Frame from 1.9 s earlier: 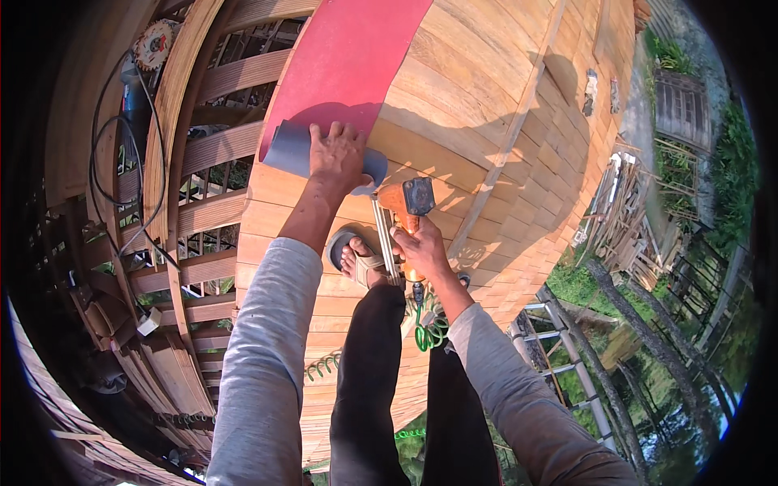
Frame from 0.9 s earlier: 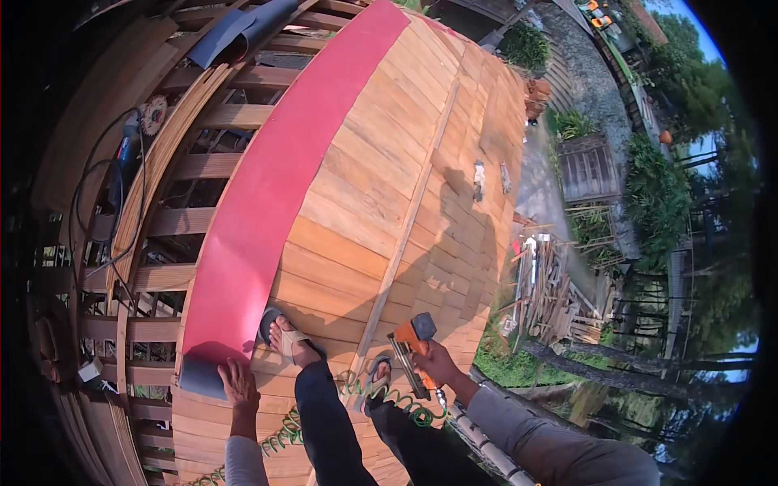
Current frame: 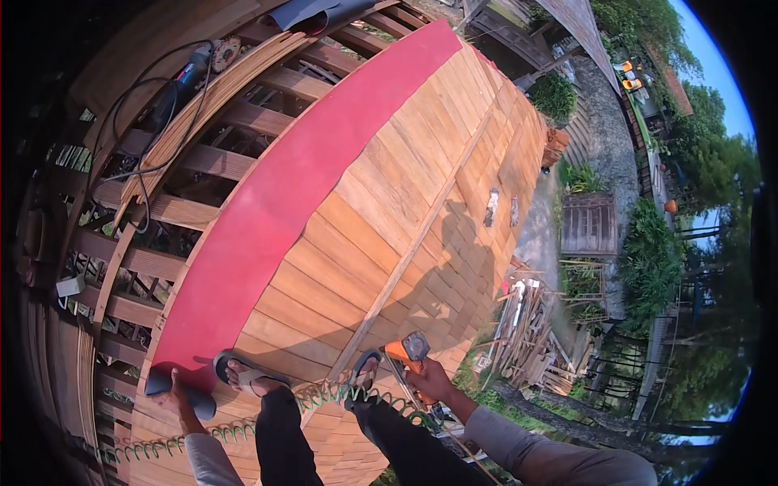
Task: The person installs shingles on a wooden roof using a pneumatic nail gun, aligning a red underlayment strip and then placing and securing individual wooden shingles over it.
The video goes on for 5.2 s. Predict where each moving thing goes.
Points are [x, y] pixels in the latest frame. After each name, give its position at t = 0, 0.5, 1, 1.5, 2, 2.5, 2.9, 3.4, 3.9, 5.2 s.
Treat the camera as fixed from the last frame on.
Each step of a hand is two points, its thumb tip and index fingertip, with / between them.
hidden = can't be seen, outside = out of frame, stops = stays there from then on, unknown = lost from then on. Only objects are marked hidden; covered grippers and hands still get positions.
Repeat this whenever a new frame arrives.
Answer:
orange pneumatic nail gun: [411, 357] [369, 360] [301, 319] [225, 299] [228, 296] [244, 267] [240, 270] [237, 268] [236, 270] [200, 329]
red and grey underlayment roll: [180, 392] [194, 409] [188, 407] stops
green coiled air hose: [314, 396] [251, 433] [237, 428] [224, 428] [226, 429] [228, 427] [223, 428] [226, 427] [224, 427] [215, 432]
left hand: [184, 368]/[157, 391] [168, 392]/[162, 401] [162, 393]/[156, 400] [166, 394]/[162, 395] stops
right hand: [412, 375]/[415, 366] [370, 374]/[371, 362] [299, 338]/[299, 329] [222, 317]/[226, 312] [224, 313]/[224, 306] [237, 283]/[236, 275] [234, 285]/[234, 281] [233, 286]/[237, 281] [234, 287]/[235, 280] [201, 345]/[208, 344]

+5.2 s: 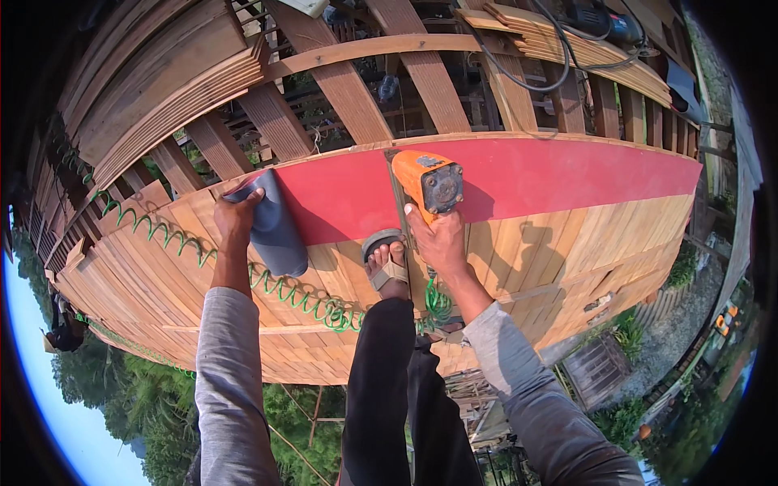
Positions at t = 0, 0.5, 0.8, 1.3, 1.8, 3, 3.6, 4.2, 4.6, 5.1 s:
orange pneumatic nail gun: [424, 190] [426, 185] [426, 186] [477, 196] [475, 193] [496, 196] [499, 199] [377, 298] [320, 291] [325, 285]
green coiled air hose: [322, 307] [323, 308] [322, 307] [337, 311] [340, 309] [298, 310] [317, 315] [277, 296] [241, 292] [226, 292]
left hand: [260, 190]/[247, 191] [265, 190]/[248, 193] [259, 192]/[244, 192] [249, 195]/[239, 192] [249, 193]/[242, 191] [270, 186]/[258, 156] [263, 188]/[254, 159] [281, 172]/[268, 147] [277, 175]/[283, 169] [179, 208]/[204, 204]
right hand: [409, 206]/[414, 211] [409, 203]/[416, 200] [408, 204]/[415, 204] [451, 207]/[451, 205] [449, 203]/[453, 200] [479, 201]/[482, 197] [477, 208]/[483, 204] [367, 302]/[374, 292] [308, 291]/[320, 278] [310, 280]/[321, 276]

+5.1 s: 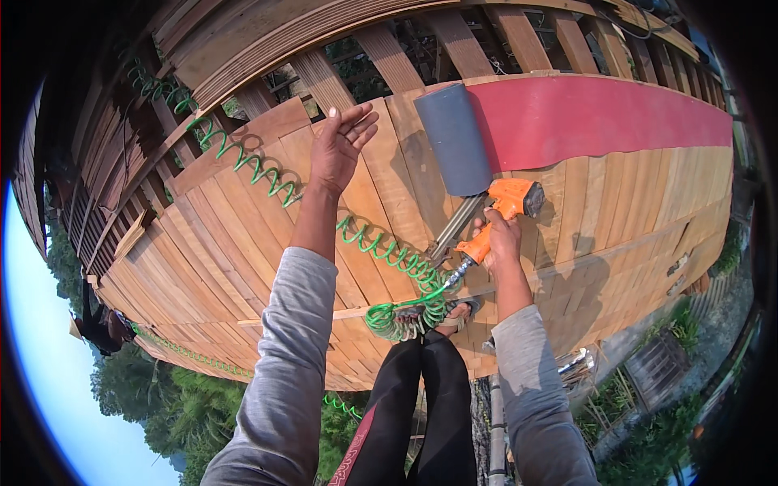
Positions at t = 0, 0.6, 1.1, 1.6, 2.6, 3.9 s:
orange pneumatic nail gun: [501, 209] [493, 203] [501, 198] [478, 202] [341, 152] [352, 162]
red and grey underlayment roll: [453, 139] [453, 139] [453, 139] [379, 161] [204, 235] [206, 235]
green coiled air hose: [365, 238] [332, 231] [464, 177] [402, 226] [279, 247] [267, 242]
left hand: [329, 114]/[356, 118] [271, 197]/[286, 181] [502, 143]/[505, 114] [415, 181]/[414, 158] [217, 203]/[207, 175] [235, 218]/[215, 173]
right hand: [486, 204]/[493, 202] [477, 207]/[485, 204] [485, 209]/[492, 203] [466, 213]/[476, 203] [335, 176]/[348, 162] [341, 185]/[354, 181]

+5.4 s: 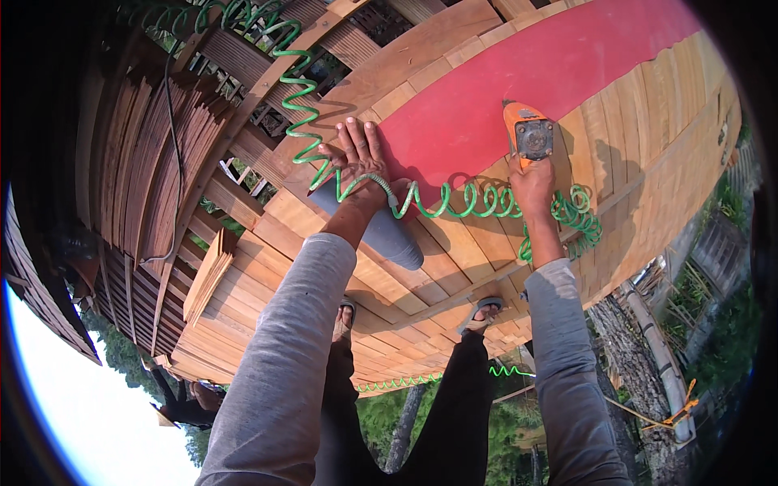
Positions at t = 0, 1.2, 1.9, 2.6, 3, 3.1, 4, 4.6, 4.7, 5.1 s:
orange pneumatic nail gun: [529, 136] [474, 249] [457, 274] [404, 291] [365, 246] [349, 227] [344, 197] [434, 180] [465, 157] [462, 106]
red and grey underlayment roll: [368, 216] [374, 210] [356, 215] [302, 245] [285, 252] [286, 251] [295, 247] stops
green coiled air hose: [407, 198] [391, 198] [378, 206] [341, 208] [329, 171] [325, 157] [322, 130] [356, 159] [373, 151] [393, 151]
left hand: [411, 184]/[366, 123] [415, 237]/[438, 216] [392, 265]/[410, 256] [321, 281]/[313, 241] [309, 279]/[293, 249] [308, 281]/[294, 248] [314, 280]/[303, 244] [314, 280]/[305, 241] stops
right hand: [513, 157]/[520, 155] [455, 255]/[475, 246] [439, 275]/[450, 268] [399, 304]/[418, 279] [360, 265]/[361, 248] [347, 251]/[349, 238] [336, 217]/[340, 206] [412, 191]/[421, 184] [438, 170]/[449, 162] [468, 137]/[481, 115]

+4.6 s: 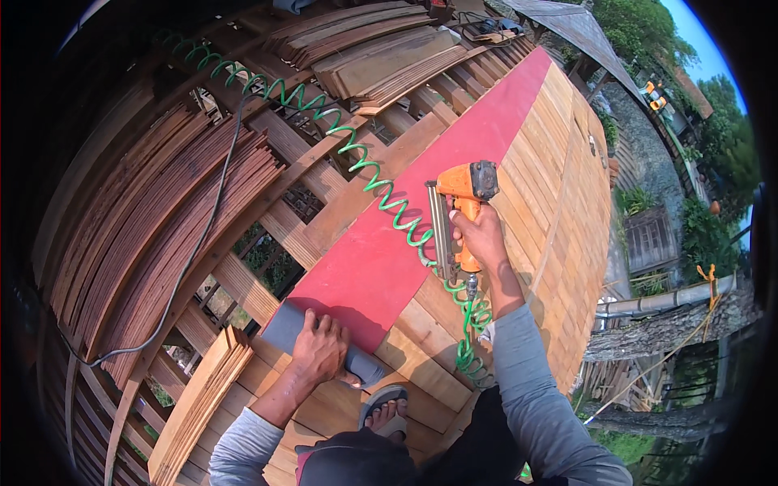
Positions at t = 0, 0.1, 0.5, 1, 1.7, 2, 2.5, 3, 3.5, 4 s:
orange pneumatic nail gun: [463, 197] [473, 179] [451, 165] [453, 180] [451, 166] [445, 168] [449, 169] [427, 200] [388, 210] [389, 227]
green coiled air hose: [395, 209] [403, 207] [406, 222] [416, 215] [407, 212] [403, 210] [408, 212] [401, 234] [355, 155] [358, 163]
right hand: [450, 213]/[452, 212] [460, 196]/[462, 194] [462, 183]/[463, 168] [448, 197]/[448, 187] [446, 187]/[448, 179] [445, 190]/[446, 182] [446, 189]/[449, 187] [423, 226]/[419, 211] [385, 235]/[397, 231] [390, 245]/[399, 243]

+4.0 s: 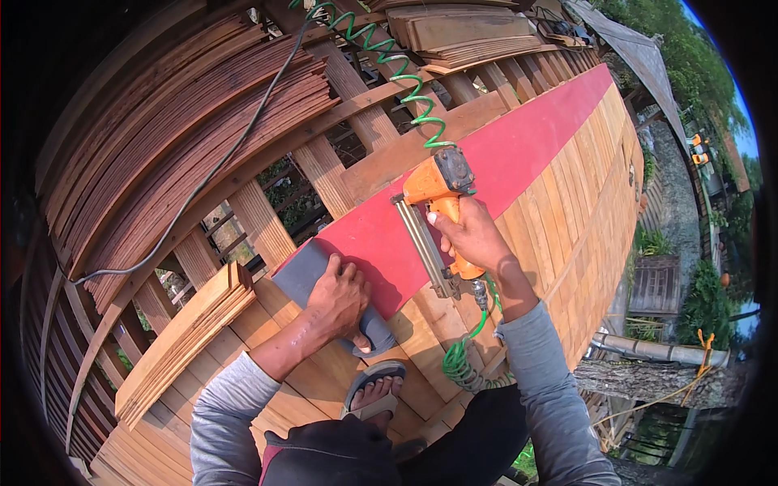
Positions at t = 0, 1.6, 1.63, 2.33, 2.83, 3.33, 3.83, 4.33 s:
orange pneumatic nail gun: [439, 192] [402, 209] [386, 213] [408, 227] [408, 231] [402, 236] stops
red and grey underlayment roll: [334, 298] [338, 296] [332, 300] [295, 346] [280, 373] [275, 373] [275, 373] [342, 329]
green coiled air hose: [423, 115] [442, 166] [431, 170] [442, 167] [433, 158] [442, 165] [440, 169] [445, 193]
small stack of light wooden shingles: [184, 340] [184, 340] [184, 340] [184, 340] [184, 340] [181, 341] [169, 316] [166, 324]
left hand: [362, 347]/[356, 288] [364, 344]/[359, 287] [361, 345]/[355, 289] [340, 401]/[322, 380] [272, 375]/[249, 351] [174, 370]/[182, 362] [153, 317]/[151, 340] [431, 401]/[438, 384]
right hand: [437, 212]/[444, 212] [402, 238]/[406, 217] [396, 240]/[401, 220] [403, 250]/[407, 235] [401, 256]/[407, 245] [398, 263]/[405, 253] [395, 265]/[403, 255] [388, 265]/[395, 253]

